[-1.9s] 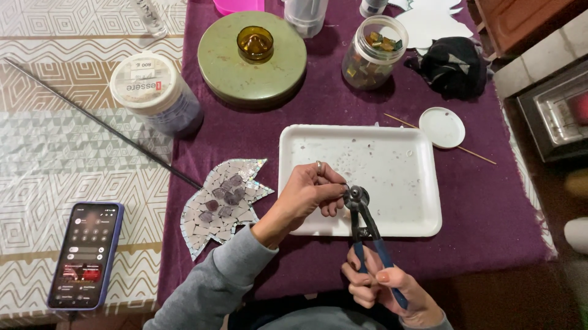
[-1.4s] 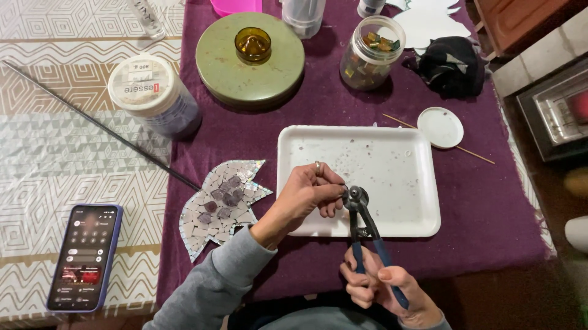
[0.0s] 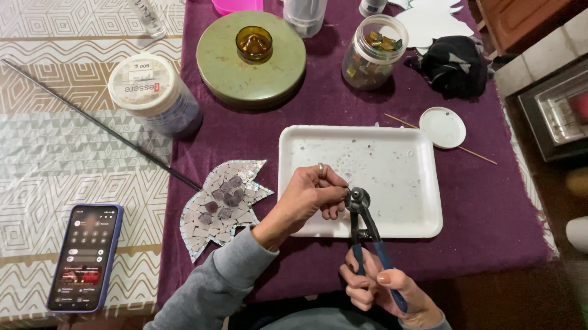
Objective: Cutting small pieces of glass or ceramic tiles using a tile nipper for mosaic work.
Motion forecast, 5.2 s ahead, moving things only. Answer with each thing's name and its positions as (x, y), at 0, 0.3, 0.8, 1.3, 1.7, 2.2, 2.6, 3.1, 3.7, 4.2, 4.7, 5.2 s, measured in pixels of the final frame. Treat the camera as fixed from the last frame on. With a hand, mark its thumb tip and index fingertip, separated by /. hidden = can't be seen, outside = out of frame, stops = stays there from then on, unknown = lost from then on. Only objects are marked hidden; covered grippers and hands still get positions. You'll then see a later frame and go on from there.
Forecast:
right hand: (382, 275)/(359, 271) (378, 275)/(360, 270) (380, 278)/(359, 271) (387, 274)/(360, 270) (387, 278)/(361, 271) (378, 276)/(362, 270) (390, 278)/(363, 271) (389, 279)/(362, 271) (384, 278)/(363, 271) (382, 279)/(362, 272) (380, 280)/(361, 272) (393, 269)/(365, 268)

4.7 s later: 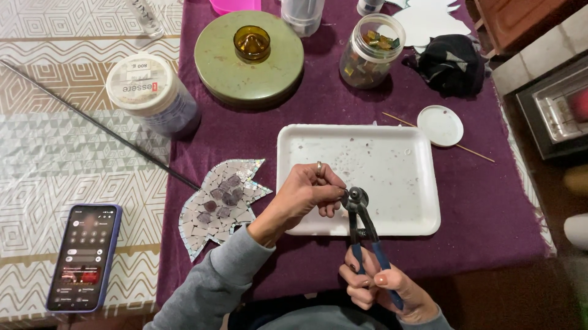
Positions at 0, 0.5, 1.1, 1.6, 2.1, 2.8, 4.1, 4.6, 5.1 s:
left hand: (341, 190)/(340, 190) (344, 188)/(344, 180) (343, 190)/(343, 189) (343, 190)/(343, 189) (342, 189)/(343, 189) (341, 189)/(342, 189) (339, 192)/(339, 191) (340, 185)/(348, 180) (344, 188)/(343, 186)
right hand: (377, 277)/(360, 269) (391, 266)/(363, 266) (387, 276)/(360, 269) (383, 277)/(360, 268) (383, 276)/(361, 269) (380, 276)/(360, 269) (372, 273)/(364, 269) (393, 266)/(366, 265) (387, 273)/(360, 266)

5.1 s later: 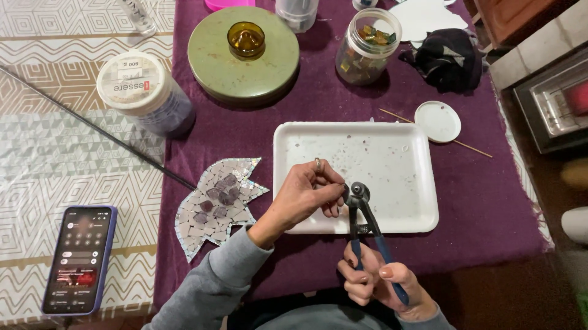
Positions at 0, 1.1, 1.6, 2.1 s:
small purple-gray tile piece: (345, 188) (345, 187) (344, 186) (346, 172)
left hand: (341, 187)/(340, 185) (340, 187)/(340, 186) (339, 185)/(339, 184) (329, 183)/(345, 163)
right hand: (385, 271)/(358, 265) (381, 273)/(356, 264) (369, 268)/(362, 265) (393, 268)/(361, 263)

